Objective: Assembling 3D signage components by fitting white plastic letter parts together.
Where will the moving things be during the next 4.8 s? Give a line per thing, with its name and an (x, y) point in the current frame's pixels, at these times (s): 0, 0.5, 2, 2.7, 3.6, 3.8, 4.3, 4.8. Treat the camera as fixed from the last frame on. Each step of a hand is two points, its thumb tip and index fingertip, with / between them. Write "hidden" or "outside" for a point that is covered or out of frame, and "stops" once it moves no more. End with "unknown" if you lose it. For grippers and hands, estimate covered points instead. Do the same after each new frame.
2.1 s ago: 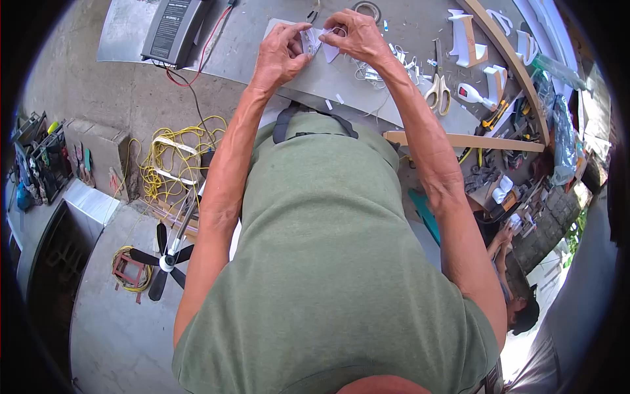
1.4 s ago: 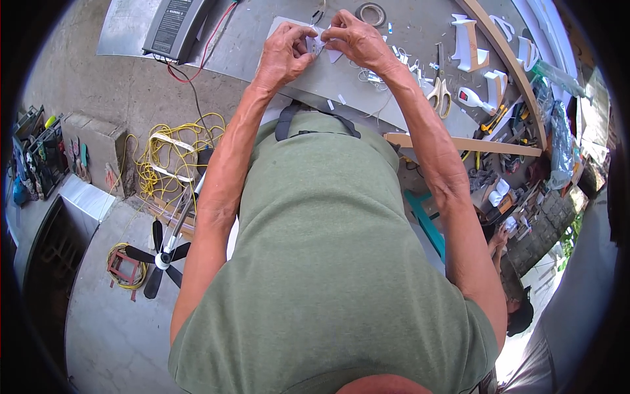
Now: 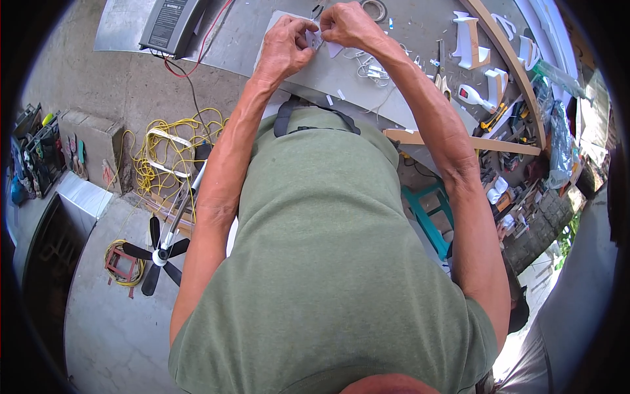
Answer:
short wired string of white LED modules: (318, 33) (318, 29) (328, 29) (329, 29) (330, 28) (331, 28) (329, 28) (326, 29)
left hand: (310, 48)/(314, 27) (311, 52)/(323, 41) (309, 54)/(320, 43) stops
right hand: (326, 34)/(325, 29) (327, 32)/(327, 26) (335, 19)/(333, 19) (339, 24)/(339, 22) (343, 20)/(341, 19) (342, 22)/(345, 22) (337, 23)/(340, 21) (335, 19)/(340, 20)

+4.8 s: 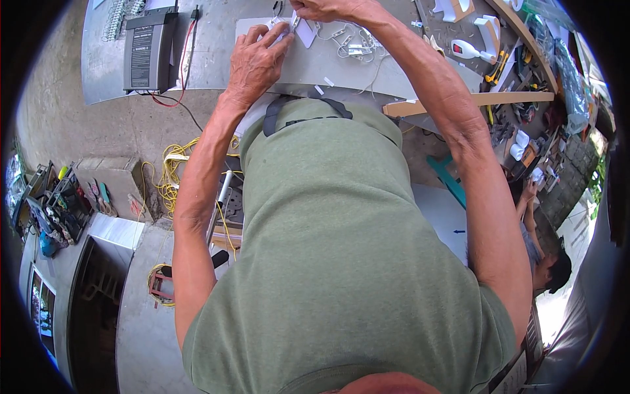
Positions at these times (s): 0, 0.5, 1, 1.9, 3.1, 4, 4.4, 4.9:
left hand: (279, 51)/(291, 38) (278, 51)/(290, 38) (288, 28)/(281, 18) (291, 25)/(287, 24) (287, 35)/(286, 33) (300, 41)/(294, 32) (291, 50)/(284, 24) (297, 55)/(293, 38)
right hand: (302, 9)/(308, 8) (301, 9)/(306, 8) (299, 8)/(297, 5) outside (323, 35)/(317, 32) (303, 25)/(309, 25) (301, 17)/(302, 13) (305, 19)/(307, 15)

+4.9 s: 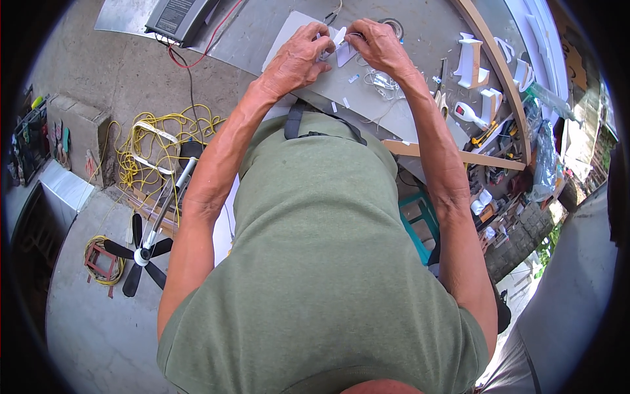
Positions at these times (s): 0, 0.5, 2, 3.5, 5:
left hand: (326, 66)/(331, 49) (323, 64)/(327, 48) (325, 53)/(334, 43) stops

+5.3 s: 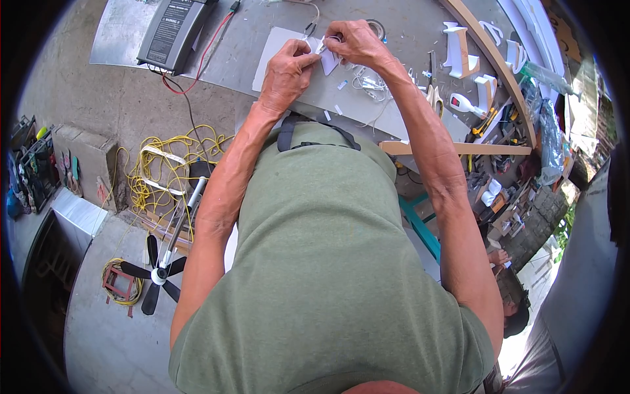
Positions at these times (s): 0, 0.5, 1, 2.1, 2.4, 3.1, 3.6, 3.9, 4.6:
right hand: (326, 41)/(329, 38) (327, 41)/(329, 38) (329, 40)/(331, 39) (325, 39)/(330, 38) (327, 28)/(332, 39) (331, 43)/(332, 40) stops

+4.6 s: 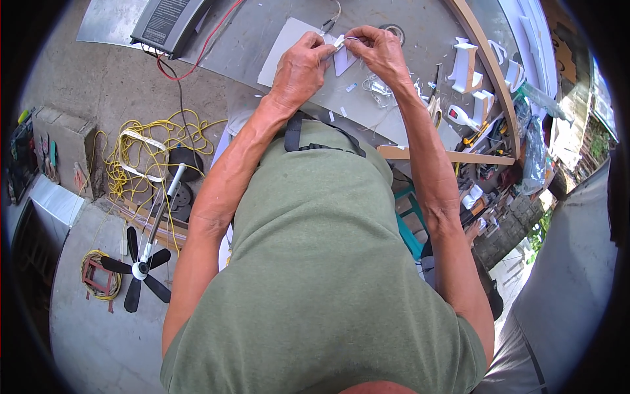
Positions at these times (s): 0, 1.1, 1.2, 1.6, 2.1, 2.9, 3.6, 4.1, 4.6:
white plastic letter: (338, 55) (339, 56) (339, 57) (346, 56) (350, 56) (343, 57) stops
left hand: (325, 63)/(334, 47) (327, 62)/(337, 51) (326, 63)/(337, 51) (320, 60)/(330, 47) (317, 62)/(327, 48) (320, 61)/(323, 47) (321, 58)/(326, 43) (315, 60)/(319, 43) (315, 65)/(324, 46)
right hand: (345, 41)/(346, 37) (348, 41)/(350, 36) (346, 39)/(349, 33) (348, 38)/(351, 45) (337, 36)/(335, 37) (335, 39)/(343, 34) (340, 49)/(349, 32) (344, 65)/(355, 55) (337, 73)/(340, 61)

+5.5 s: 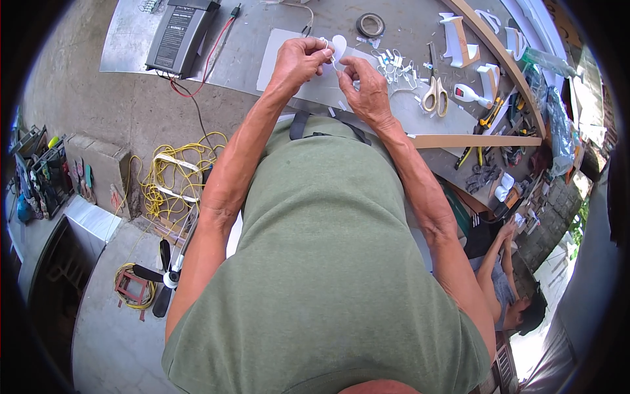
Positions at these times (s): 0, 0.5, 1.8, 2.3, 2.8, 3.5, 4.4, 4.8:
white plastic letter: (333, 51) (333, 51) (333, 51) (333, 51) (320, 58) (327, 52) stops
short wired string of white LED modules: (330, 54) (329, 58) (329, 68) (329, 62) (329, 50) (332, 57) (338, 59) (342, 64)
left hand: (331, 53)/(332, 52) (327, 59)/(330, 52) (327, 61)/(331, 60) (326, 51)/(325, 53) (301, 68)/(298, 46) (326, 78)/(324, 60) (330, 56)/(338, 50) (332, 55)/(334, 52)
right hand: (337, 76)/(342, 66) (334, 65)/(335, 64) (330, 63)/(330, 67) (337, 71)/(347, 60) (346, 62)/(352, 59) (341, 66)/(344, 68) (341, 66)/(344, 64) (343, 72)/(346, 64)

